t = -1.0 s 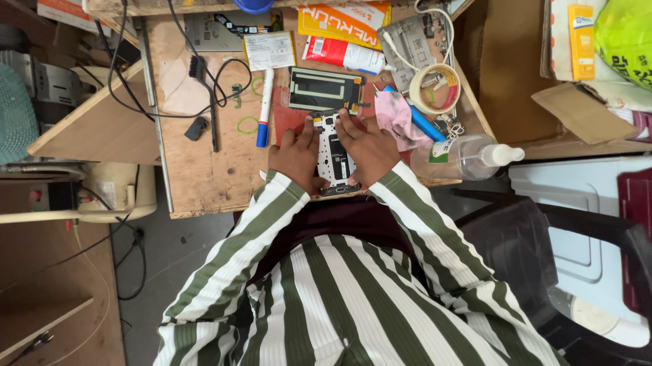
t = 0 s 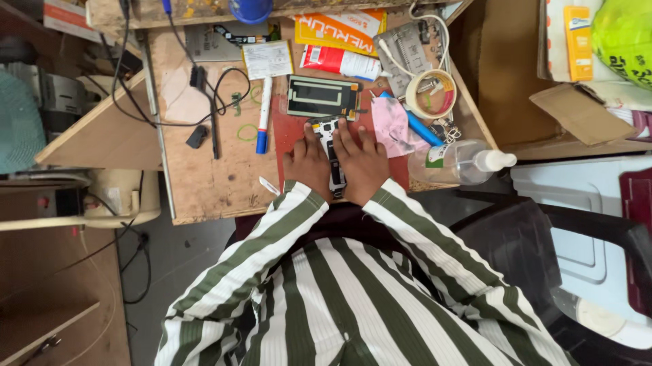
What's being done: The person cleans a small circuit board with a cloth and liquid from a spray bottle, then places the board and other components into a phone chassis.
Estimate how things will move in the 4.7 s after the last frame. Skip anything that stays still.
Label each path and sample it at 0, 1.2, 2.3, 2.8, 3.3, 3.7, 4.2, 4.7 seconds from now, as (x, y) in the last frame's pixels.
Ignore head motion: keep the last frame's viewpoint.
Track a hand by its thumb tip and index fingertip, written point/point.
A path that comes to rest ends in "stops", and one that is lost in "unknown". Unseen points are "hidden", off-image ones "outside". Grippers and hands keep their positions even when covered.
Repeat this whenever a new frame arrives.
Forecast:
phone chassis: (332, 159) (336, 164) (358, 141) (365, 149) (356, 150) (359, 153) (351, 149) (349, 155)
left hand: (325, 190)/(312, 141) (326, 200)/(314, 146) (328, 151)/(329, 139) (328, 156)/(326, 151) (318, 154)/(322, 151) (330, 157)/(328, 158) (299, 148)/(309, 143) (337, 159)/(312, 149)
right hand: (341, 199)/(335, 140) (337, 138)/(344, 136) (343, 147)/(339, 130) (348, 159)/(338, 147) (344, 157)/(334, 148) (343, 160)/(343, 155) (363, 141)/(387, 106) (369, 155)/(379, 141)

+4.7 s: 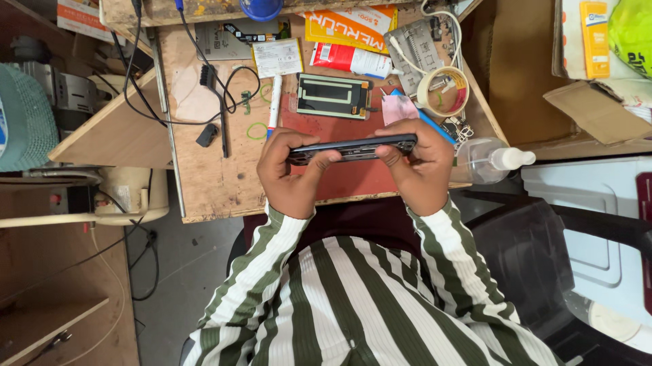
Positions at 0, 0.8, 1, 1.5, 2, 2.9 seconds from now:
phone chassis: (352, 149) (338, 141) (340, 144) (354, 144) (344, 135) (362, 142)
left hand: (339, 154)/(313, 144) (318, 137)/(297, 134) (314, 138)/(299, 135) (337, 159)/(322, 158) (307, 147)/(304, 139) (338, 150)/(333, 149)
right hand: (374, 150)/(384, 135) (388, 125)/(371, 119) (391, 122)/(373, 122) (399, 96)/(383, 111) (396, 122)/(372, 118) (350, 147)/(347, 138)

